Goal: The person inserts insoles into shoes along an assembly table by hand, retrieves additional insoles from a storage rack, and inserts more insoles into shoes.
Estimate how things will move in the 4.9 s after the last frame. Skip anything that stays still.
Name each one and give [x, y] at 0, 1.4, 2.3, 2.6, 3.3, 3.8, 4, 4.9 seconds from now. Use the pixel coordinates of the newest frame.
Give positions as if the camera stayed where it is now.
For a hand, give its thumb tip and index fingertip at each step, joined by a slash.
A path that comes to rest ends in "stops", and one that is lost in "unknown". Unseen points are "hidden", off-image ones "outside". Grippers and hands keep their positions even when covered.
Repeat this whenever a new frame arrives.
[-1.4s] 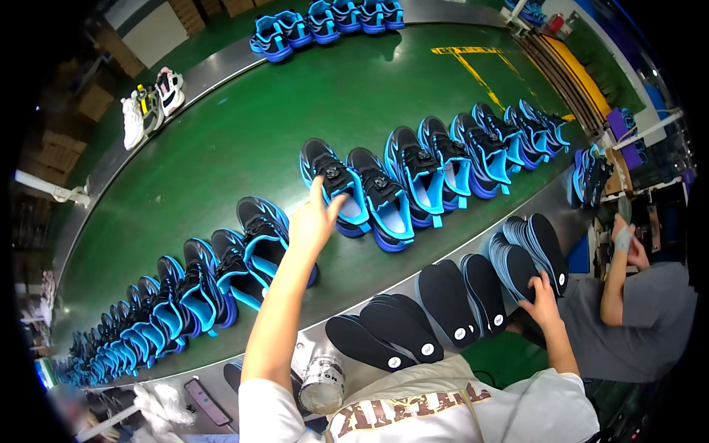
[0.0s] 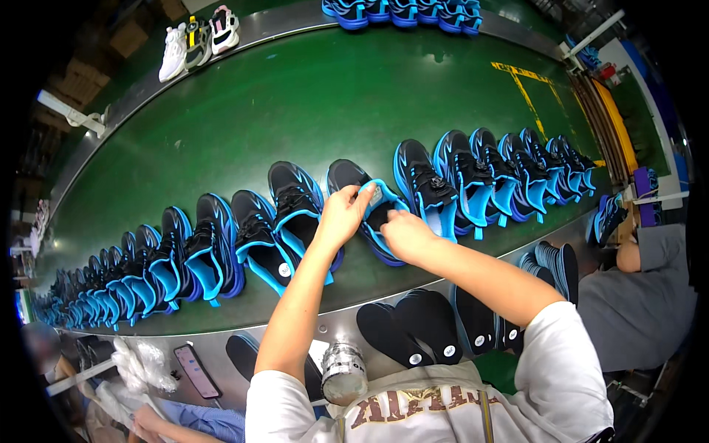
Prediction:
black and blue sneaker: [424, 193] [424, 193] [424, 193] [421, 201] [416, 205] [409, 207] [409, 207] [418, 212]
black insole with blue underside: [379, 217] [395, 237] [394, 232] stops
black insole with blue underside: [568, 271] [568, 271] [584, 266] [530, 236] [429, 220] [414, 215] [412, 216] [431, 229]
left hand: [372, 187]/[365, 201] [379, 230]/[376, 223] [421, 208]/[401, 207] [431, 190]/[415, 172] [424, 178]/[399, 194] [420, 183]/[397, 196] [422, 186]/[399, 191] [409, 209]/[408, 206]
right hand: [391, 238]/[391, 235] [415, 281]/[412, 269] [583, 284]/[593, 277] [532, 242]/[527, 243] [430, 248]/[439, 234] [423, 235]/[421, 227] [424, 236]/[422, 231] [450, 271]/[456, 263]

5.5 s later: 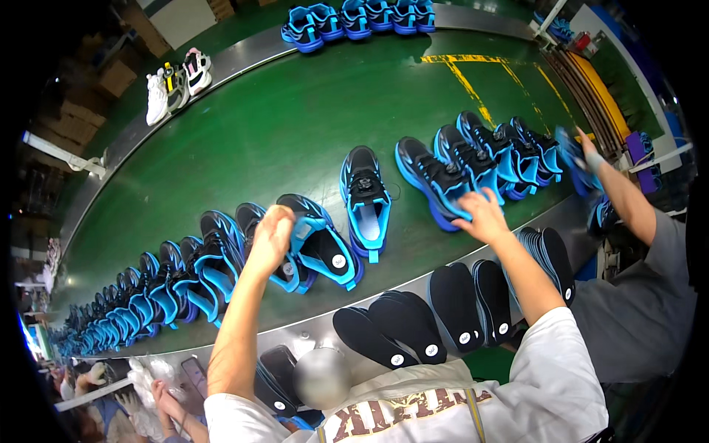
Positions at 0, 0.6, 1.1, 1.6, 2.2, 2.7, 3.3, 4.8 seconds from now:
black and blue sneaker: [366, 202] [366, 203] [390, 215] [380, 212] [384, 215] [387, 215] [380, 212] [366, 208]
black insole with blue underside: [527, 286] [535, 282] [428, 226] [394, 221] [394, 219] [400, 228] [392, 220] [376, 216]
black insole with blue underside: [558, 262] [558, 262] [558, 262] [558, 262] [558, 262] [558, 262] [558, 262] [472, 216]
left hand: [288, 217]/[290, 218] [359, 195]/[353, 170] [374, 182]/[361, 200] [382, 185]/[368, 199] [383, 191]/[370, 209] [386, 212]/[377, 199] [359, 213]/[353, 205] [434, 167]/[418, 183]
right hand: [457, 224]/[460, 205] [535, 314]/[547, 304] [448, 253]/[452, 251] [410, 250]/[414, 237] [406, 239]/[402, 234] [410, 260]/[426, 250] [404, 261]/[407, 255] [479, 216]/[482, 220]

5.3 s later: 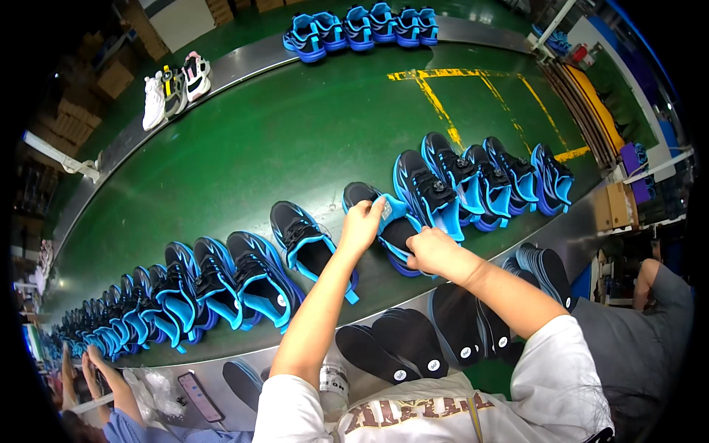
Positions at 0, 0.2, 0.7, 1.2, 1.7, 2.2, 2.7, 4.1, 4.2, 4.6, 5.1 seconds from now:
black and blue sneaker: [387, 228] [387, 226] [388, 227] [389, 227] [387, 220] [389, 219] [382, 221] [377, 215] stops
black and blue sneaker: [427, 196] [427, 196] [427, 196] [427, 196] [427, 196] [427, 196] [427, 196] [434, 212] stops
black insole with blue underside: [401, 235] [398, 231] [398, 228] [397, 232] [399, 231] [402, 231] [400, 228] [420, 225] stops
black insole with blue underside: hidden hidden hidden hidden [543, 262] [543, 262] [543, 262] [459, 212] [454, 210] [457, 213] [447, 215]
left hand: [385, 199]/[376, 210] [384, 197]/[380, 215] [378, 203]/[372, 220] [382, 202]/[375, 220] [406, 216]/[395, 209] [386, 194]/[371, 185] [362, 228]/[357, 225] [434, 182]/[415, 199] [435, 181]/[417, 198] [436, 186]/[417, 206] [436, 188]/[417, 202]
right hand: [413, 260]/[420, 248] [411, 252]/[412, 250] [399, 244]/[400, 238] [402, 254]/[399, 247] [383, 240]/[377, 230] [406, 269]/[426, 261] [406, 277]/[411, 269] [443, 231]/[444, 227] [441, 232]/[440, 227] [454, 244]/[452, 242] [444, 242]/[441, 238]

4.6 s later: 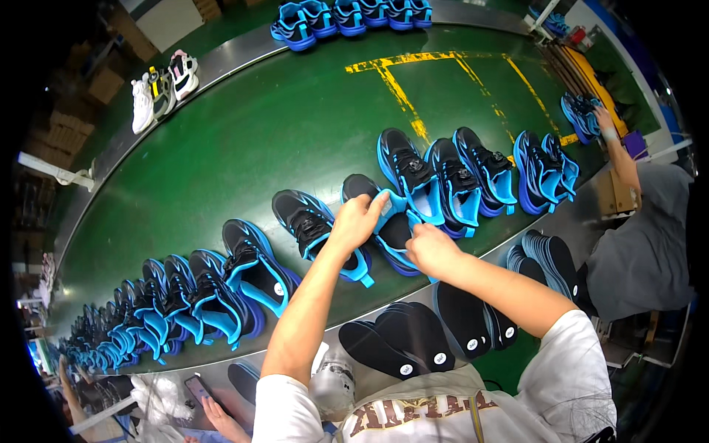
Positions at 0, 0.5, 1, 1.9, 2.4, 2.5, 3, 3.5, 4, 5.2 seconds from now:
black and blue sneaker: [385, 224] [385, 223] [386, 220] [364, 220] stops
black and blue sneaker: [410, 176] [410, 176] [410, 176] [410, 176] [410, 176] [410, 176] [419, 203] [415, 202] [408, 209] [415, 208]
black insole with blue underside: [563, 266] [563, 266] [563, 266] [573, 259] [577, 249] [592, 239] [482, 228] [433, 215] [420, 215] [442, 220]
left hand: [385, 195]/[368, 215] [386, 196]/[368, 212] [389, 219]/[377, 203] [483, 296]/[472, 299] [561, 321]/[559, 305] [504, 240]/[492, 209] [430, 183]/[410, 181] [425, 188]/[397, 185] [420, 182]/[397, 195] [411, 209]/[400, 195]
right hand: [411, 256]/[410, 252] [406, 250]/[404, 245] [408, 271]/[419, 263] [569, 265]/[581, 243] [579, 272]/[588, 245] [587, 265]/[598, 242] [471, 228]/[472, 229] [427, 237]/[434, 222] [417, 226]/[418, 225] [440, 260]/[446, 254]

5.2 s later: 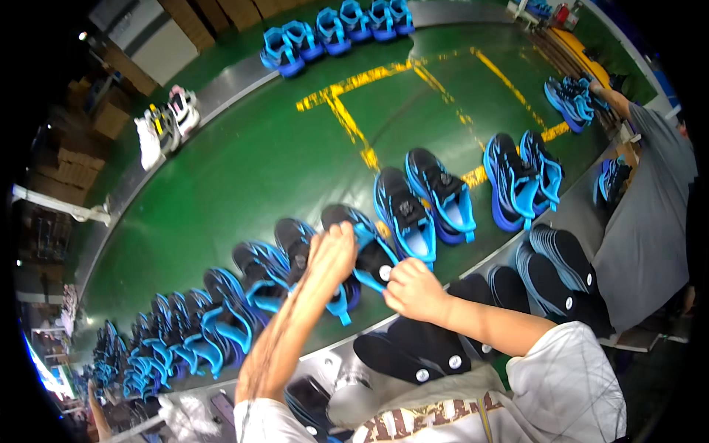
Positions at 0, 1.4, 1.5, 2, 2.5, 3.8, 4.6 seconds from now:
black and blue sneaker: [404, 216] [404, 216] [404, 216] [416, 203] [418, 212] [407, 205] [415, 206]
black insole with blue underside: [551, 285] [554, 274] [557, 275] [500, 192] [465, 202] [539, 243] [587, 239]
black insole with blue underside: [391, 357] [391, 357] [391, 357] [391, 357] [391, 357] [391, 357] [417, 325]
left hand: [358, 247]/[344, 235] [349, 248]/[349, 258] [357, 243]/[367, 248] [447, 203]/[419, 191] [409, 177]/[405, 191] [406, 190]/[393, 182] [429, 199]/[426, 204]
right hand: [387, 296]/[396, 289] [562, 302]/[568, 285] [566, 304]/[574, 288] [528, 224]/[533, 218] [492, 225]/[494, 224] [533, 259]/[542, 256] [443, 356]/[447, 339]

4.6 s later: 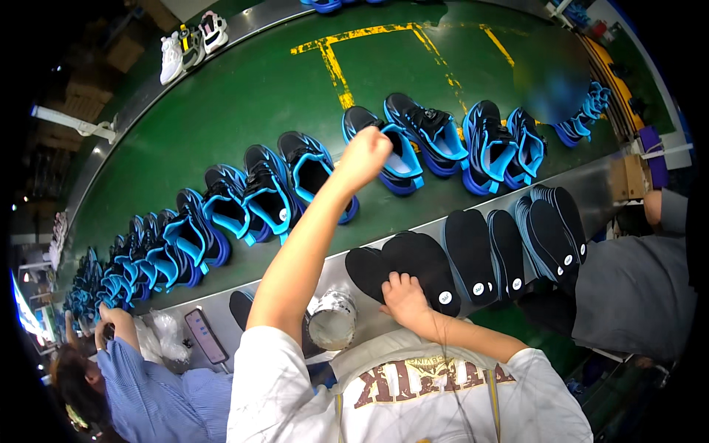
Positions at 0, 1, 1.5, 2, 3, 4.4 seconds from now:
black insole with blue underside: [373, 276] [395, 141] [406, 146] [390, 150] [386, 156] [401, 172]
left hand: [384, 138]/[381, 144] [382, 132]/[361, 128] [379, 138]/[365, 144] [382, 137]/[368, 144] [378, 132]/[371, 148] [377, 155]/[371, 146]
right hand: [385, 306]/[391, 289] [411, 171]/[411, 168] [426, 167]/[427, 167] [397, 167]/[398, 158] [387, 171]/[390, 171] [458, 229]/[465, 206]

